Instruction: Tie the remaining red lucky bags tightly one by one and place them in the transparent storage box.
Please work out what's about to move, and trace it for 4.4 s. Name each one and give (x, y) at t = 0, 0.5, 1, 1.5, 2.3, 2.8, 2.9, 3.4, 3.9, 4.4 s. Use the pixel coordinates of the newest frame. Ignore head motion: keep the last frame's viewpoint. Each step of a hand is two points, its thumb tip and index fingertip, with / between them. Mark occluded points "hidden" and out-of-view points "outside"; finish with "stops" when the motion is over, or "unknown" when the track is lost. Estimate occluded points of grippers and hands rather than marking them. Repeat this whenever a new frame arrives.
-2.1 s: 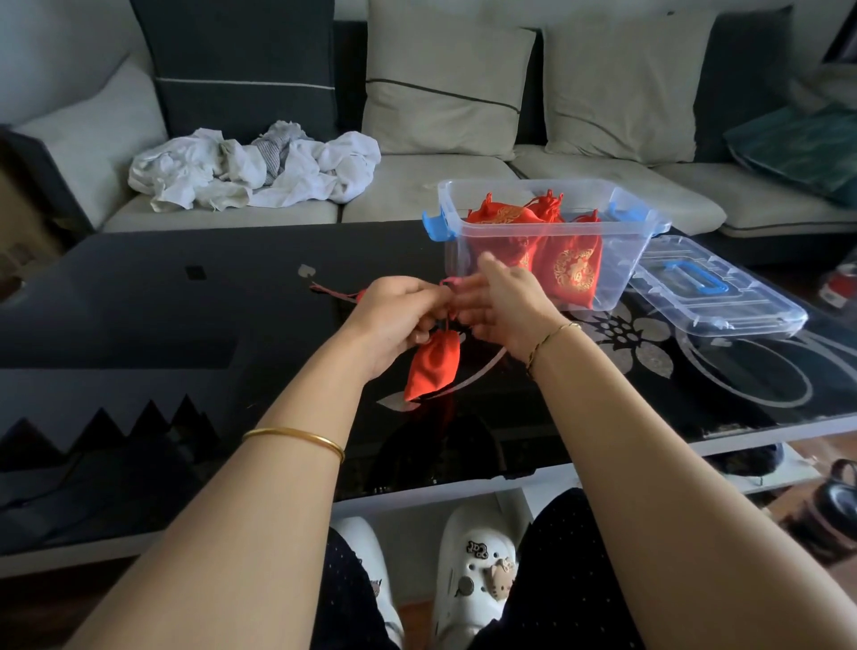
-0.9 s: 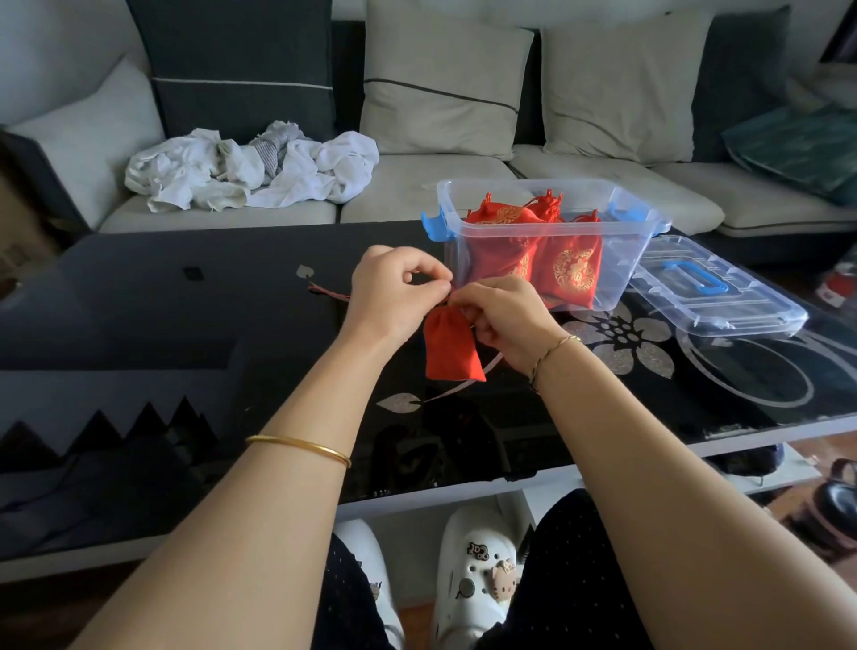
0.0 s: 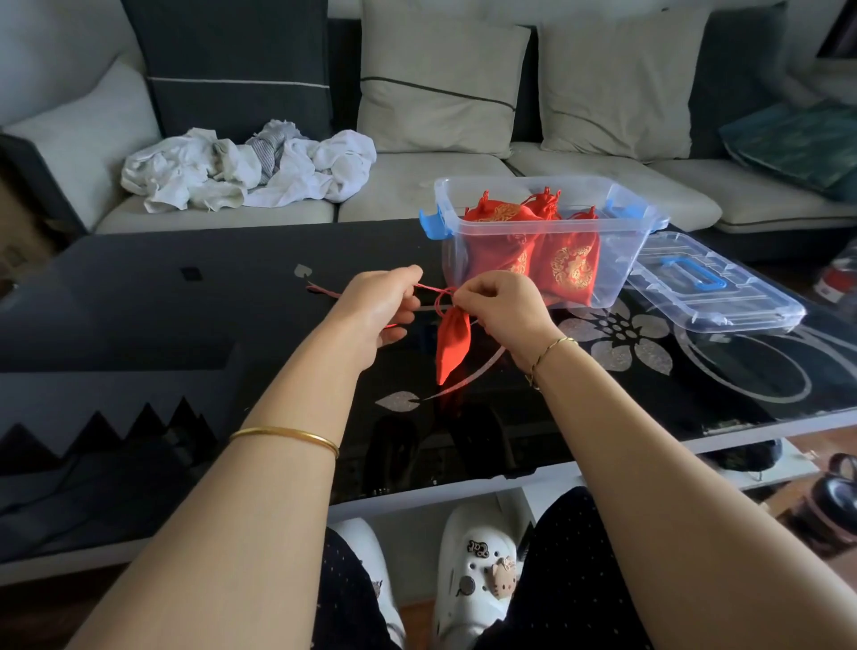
red drawstring lucky bag: (453, 343) (425, 324) (432, 352) (432, 354) (432, 350) (436, 358) (443, 354) (452, 346) (443, 337) (504, 205)
left hand: (417, 271)/(417, 293) (372, 280)/(368, 288) (424, 266)/(445, 280) (431, 286)/(443, 304) (419, 284)/(431, 294) (402, 280)/(411, 278) (396, 272)/(400, 258) (450, 293)/(445, 290) (431, 283)/(436, 302) (422, 220)/(432, 226)
right hand: (456, 292)/(451, 303) (492, 308)/(494, 312) (478, 283)/(474, 293) (461, 287)/(462, 275) (424, 314)/(431, 299) (443, 300)/(437, 309) (451, 299)/(446, 316) (451, 297)/(457, 307) (471, 294)/(466, 290) (512, 176)/(516, 205)

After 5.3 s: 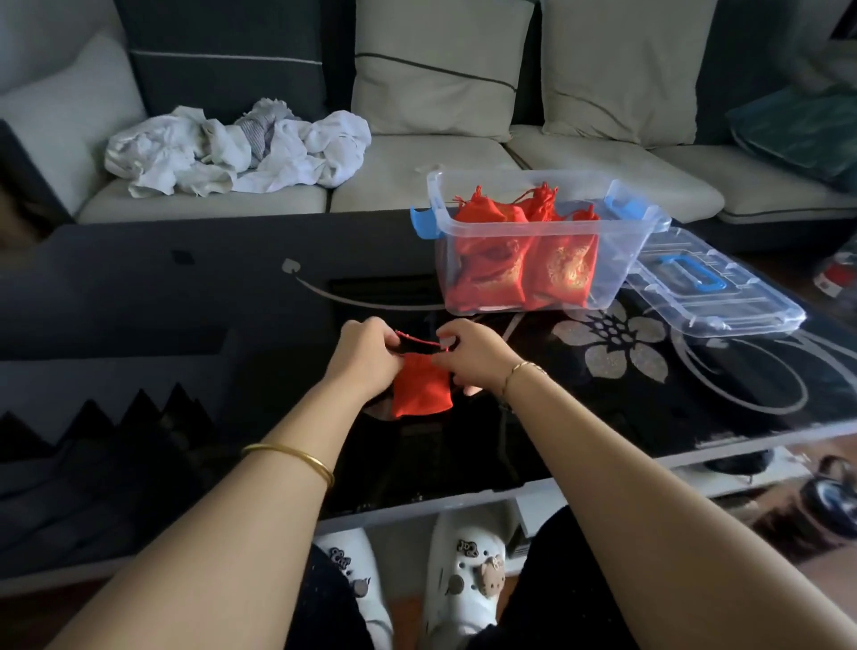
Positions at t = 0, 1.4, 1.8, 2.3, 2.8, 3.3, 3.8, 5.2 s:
red drawstring lucky bag: (422, 385) (403, 359) (412, 354) (415, 357) (422, 390) (420, 377) (451, 398) (418, 377)
left hand: (405, 356)/(396, 345) (311, 315)/(307, 337) (321, 294)/(337, 318) (369, 234)/(394, 255) (443, 292)/(453, 301) (431, 300)/(442, 294) (438, 293)/(452, 267) (396, 275)/(407, 293)
right hand: (437, 358)/(437, 335) (514, 320)/(499, 322) (517, 302)/(509, 315) (515, 258)/(510, 267) (475, 258)/(452, 273) (442, 333)/(448, 351) (447, 310)/(424, 307) (487, 319)/(479, 320)

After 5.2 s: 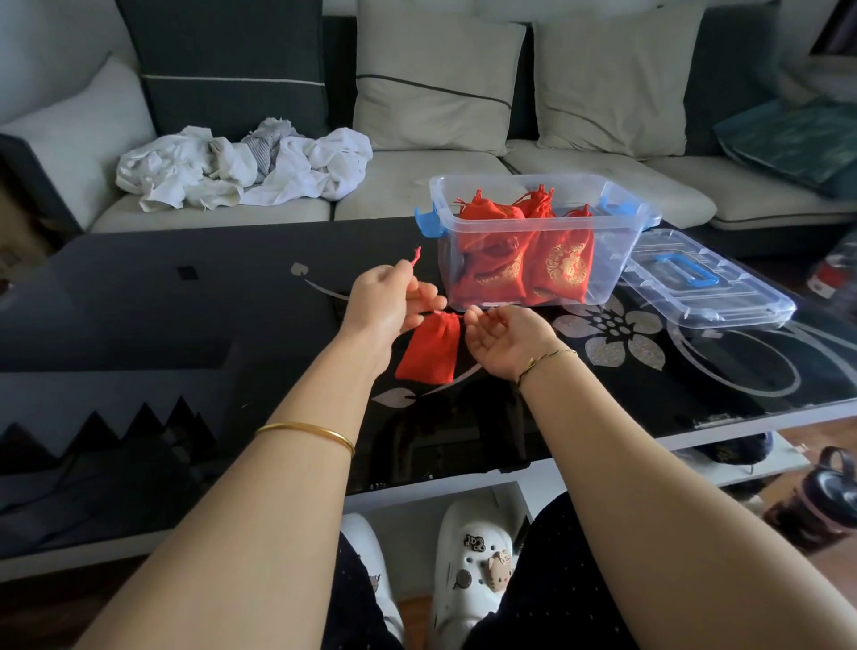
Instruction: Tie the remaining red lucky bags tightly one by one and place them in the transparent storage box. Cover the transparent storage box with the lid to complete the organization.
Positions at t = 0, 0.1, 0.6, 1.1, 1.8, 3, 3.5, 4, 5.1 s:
red drawstring lucky bag: (430, 350) (439, 348) (453, 353) (438, 353) (431, 348) (462, 332) (513, 262) (525, 202) (525, 204)
clear lid with blue handle: (698, 277) (698, 277) (698, 277) (698, 277) (698, 277) (698, 277) (698, 277) (698, 277) (699, 164)
left hand: (404, 267)/(415, 281) (421, 274)/(433, 293) (449, 298)/(455, 312) (430, 289)/(437, 293) (409, 288)/(415, 280) (420, 279)/(426, 286) (475, 205)/(488, 216) (498, 190)/(511, 194) (487, 165)/(484, 143)
right hand: (491, 310)/(483, 309) (498, 286)/(489, 292) (467, 291)/(455, 298) (437, 307)/(441, 296) (439, 296)/(437, 307) (485, 294)/(485, 305) (519, 242)/(517, 239) (540, 191)/(548, 200) (704, 198)/(707, 193)

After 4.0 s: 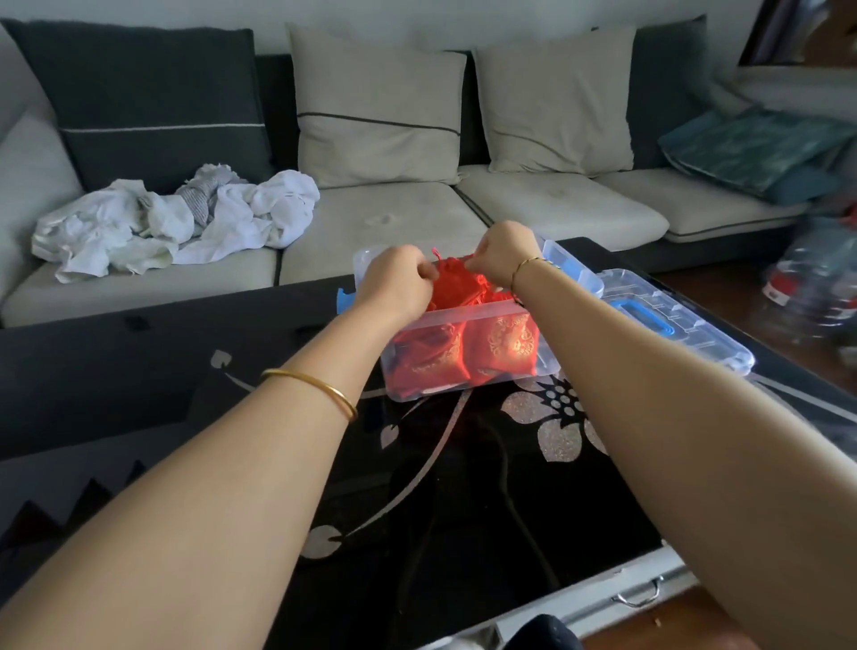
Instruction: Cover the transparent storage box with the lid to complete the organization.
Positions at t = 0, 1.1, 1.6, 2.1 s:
clear lid with blue handle: (659, 322) (639, 216) (455, 264) (464, 272)
left hand: (420, 278)/(438, 278) (405, 251)/(401, 223) (364, 266)/(357, 254) (373, 290)/(354, 288)
right hand: (473, 263)/(482, 274) (646, 265)/(649, 256) (573, 274)/(542, 263) (580, 264)/(594, 240)

